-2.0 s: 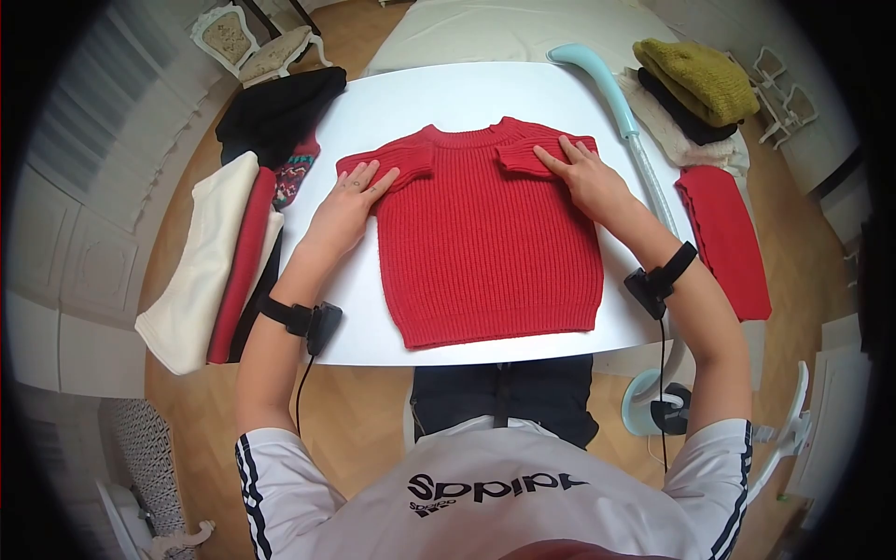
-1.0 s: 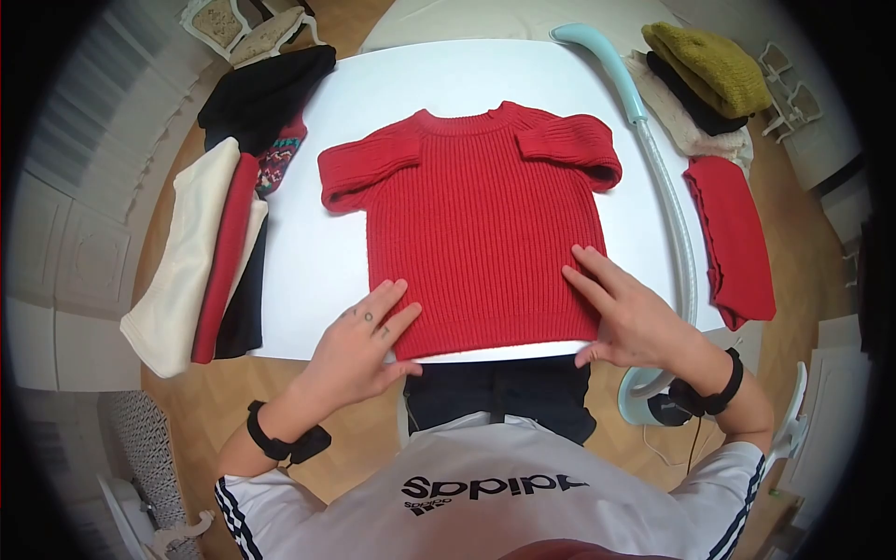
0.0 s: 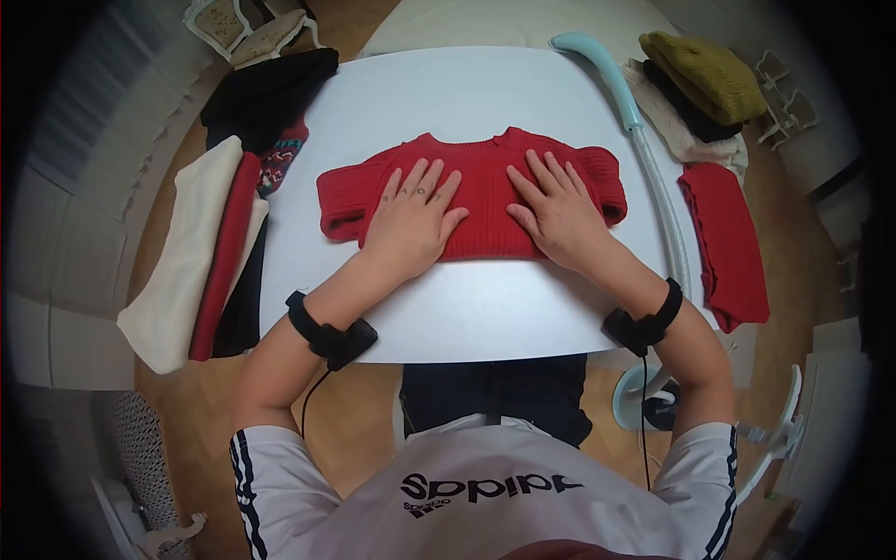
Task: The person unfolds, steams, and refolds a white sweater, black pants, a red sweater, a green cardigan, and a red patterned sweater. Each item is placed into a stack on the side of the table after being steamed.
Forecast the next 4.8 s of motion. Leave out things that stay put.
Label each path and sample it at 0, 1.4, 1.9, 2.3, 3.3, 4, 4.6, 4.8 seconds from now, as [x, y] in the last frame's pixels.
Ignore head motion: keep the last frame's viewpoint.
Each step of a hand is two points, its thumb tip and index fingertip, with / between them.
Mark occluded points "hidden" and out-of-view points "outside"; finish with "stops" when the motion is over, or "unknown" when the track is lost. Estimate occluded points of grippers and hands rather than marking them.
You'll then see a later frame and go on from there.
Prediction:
chunky ribbed red sweater: [479, 196] [410, 192] [406, 194] [413, 176] [420, 166] [426, 139] [249, 76] [256, 86]
left hand: [457, 206]/[452, 165] [320, 157]/[360, 176] [356, 180]/[319, 174] [378, 150]/[339, 107] [370, 143]/[372, 174] [381, 115]/[379, 107] [218, 65]/[206, 72] [211, 78]/[196, 92]
right hand: [517, 203]/[517, 161] [419, 178]/[409, 136] [425, 217]/[426, 156] [448, 247]/[453, 185] [441, 202]/[458, 200] [485, 218]/[484, 203] [504, 221]/[492, 214] [503, 226]/[491, 218]

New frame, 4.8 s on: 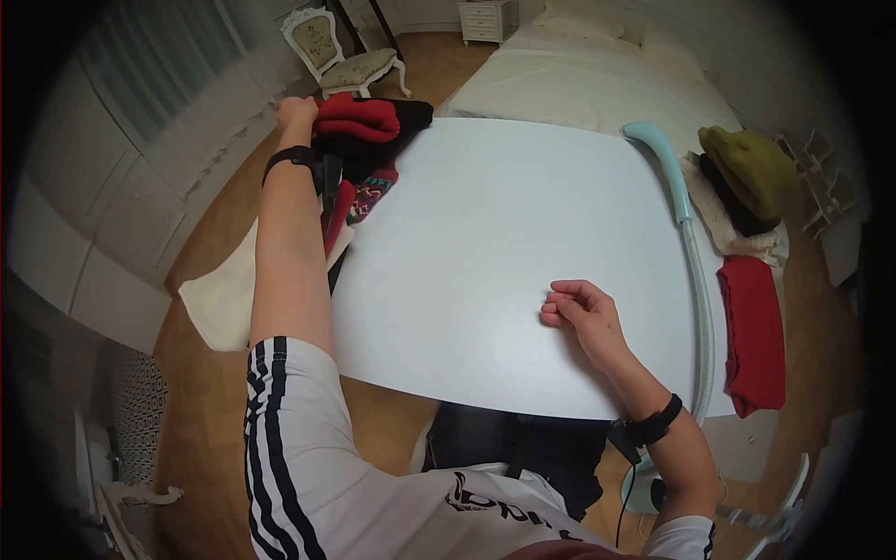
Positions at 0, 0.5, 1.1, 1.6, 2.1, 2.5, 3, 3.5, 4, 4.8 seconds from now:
fine-knit red sweater: [753, 333] [753, 333] [753, 333] [752, 336] [789, 327] [683, 278] [566, 319] [592, 325] [541, 301] [544, 294]
left hand: [316, 99]/[298, 107] [322, 92]/[306, 80] [395, 58]/[375, 46] [546, 321]/[544, 302] [531, 339]/[532, 330] [564, 309]/[572, 301] [505, 277]/[514, 290] [527, 324]/[516, 279] [447, 285]/[457, 249] [468, 303]/[479, 280]
right hand: [562, 298]/[552, 290] [564, 299]/[553, 290] [562, 302]/[553, 295] [731, 347]/[769, 313] [804, 319]/[812, 306] [716, 293]/[724, 254] [636, 287]/[617, 276] [698, 323]/[712, 297] [642, 308]/[640, 278] [646, 273]/[641, 269]

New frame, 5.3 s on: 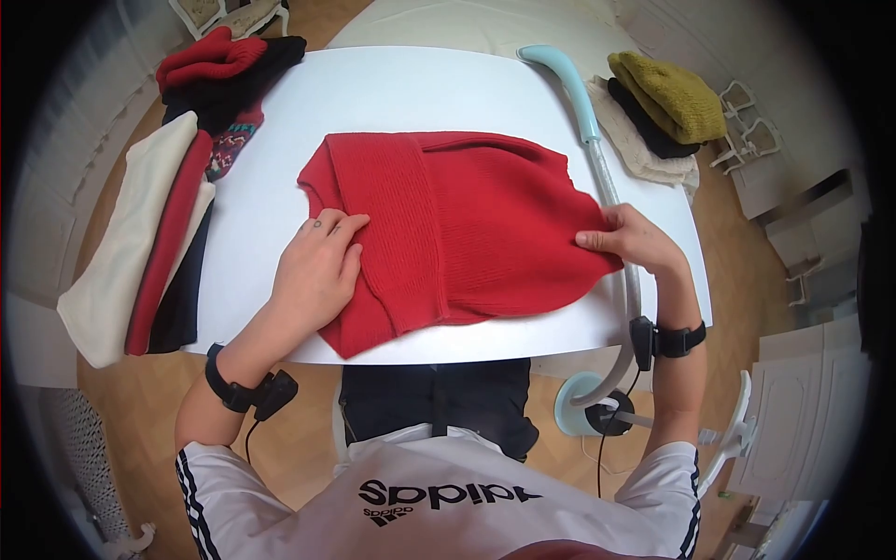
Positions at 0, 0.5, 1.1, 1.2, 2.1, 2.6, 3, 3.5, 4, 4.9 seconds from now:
fine-knit red sweater: [455, 234] [439, 235] [427, 237] [422, 235] [425, 215] [427, 196] [446, 170] [435, 161] stops
light blue steamer wand: [571, 80] [571, 80] [571, 80] [571, 80] [571, 80] [571, 80] [571, 80] [568, 67] [468, 98] [468, 150]
left hand: [354, 248]/[361, 221] [341, 233]/[347, 203] [349, 242]/[339, 207] [348, 244]/[340, 208] [375, 299]/[397, 293] [396, 235]/[395, 183] [401, 164]/[393, 146] [387, 137]/[381, 121] [389, 140]/[347, 88] [341, 106]/[351, 100]
right hand: [573, 238]/[573, 234] [472, 191]/[464, 175] [442, 232]/[389, 213] [443, 217]/[393, 210] [463, 233]/[456, 186] [454, 201]/[465, 146] [532, 146]/[548, 118] [576, 107]/[588, 106] [537, 144]/[536, 112] [551, 202]/[545, 158]

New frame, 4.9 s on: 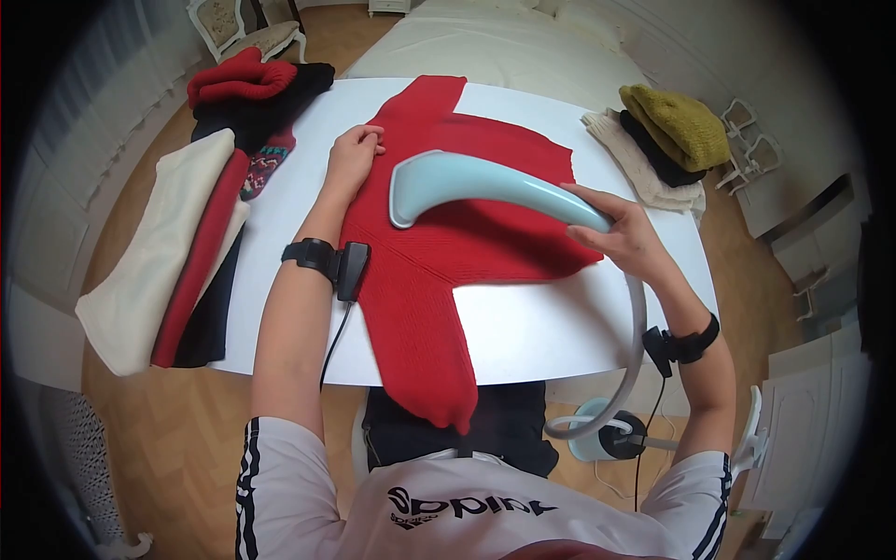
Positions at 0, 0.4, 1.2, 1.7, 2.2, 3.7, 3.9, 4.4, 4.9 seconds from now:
light blue steamer wand: [497, 183] [634, 192] [603, 223] [631, 169] [632, 171] [648, 174] [648, 175] [658, 191] [661, 198]
left hand: [373, 137]/[382, 131] [375, 137]/[382, 134] [399, 201]/[409, 146] [374, 319]/[347, 331] unknown
right hand: [574, 232]/[568, 191] [680, 257]/[682, 224] [660, 297]/[663, 252] [663, 262]/[669, 240] [660, 261]/[660, 248] [668, 269]/[666, 253] [667, 269]/[666, 253] [669, 279]/[668, 261] [670, 286]/[672, 267]

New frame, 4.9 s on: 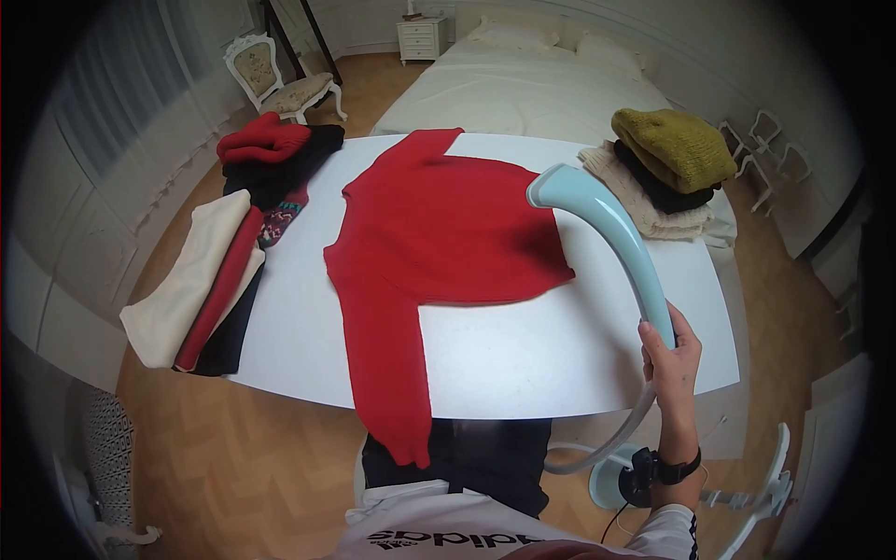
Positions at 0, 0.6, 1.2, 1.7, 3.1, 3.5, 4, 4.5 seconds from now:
fine-knit red sweater: [445, 231] [445, 231] [445, 231] [445, 231] [446, 230] [443, 240] [454, 245] [443, 267]
light blue steamer wand: [616, 227] [611, 226] [606, 225] [616, 200] [570, 144] [572, 144] [578, 153] [578, 153]

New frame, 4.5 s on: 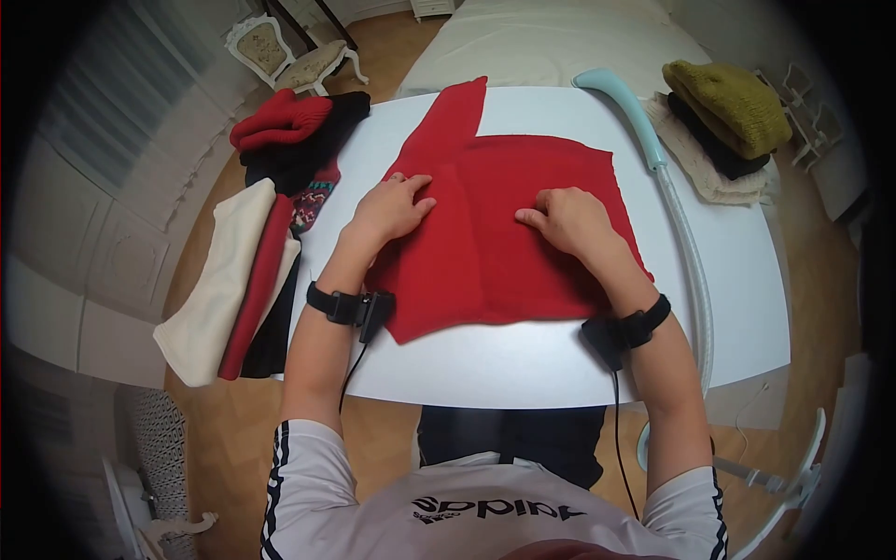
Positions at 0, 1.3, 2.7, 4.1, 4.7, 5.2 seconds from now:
fine-knit red sweater: [493, 231] [494, 250] [473, 252] [385, 160] [391, 160] [386, 154]
left hand: [428, 196]/[423, 173] [396, 249]/[431, 228] [390, 316]/[389, 286] [447, 238]/[443, 194] [404, 226]/[392, 190] [394, 212]/[389, 181]
right hand: [521, 217]/[546, 217] [544, 209]/[559, 230] [490, 297]/[482, 250] [707, 131]/[710, 114] [544, 223]/[543, 200] [551, 231]/[546, 218]

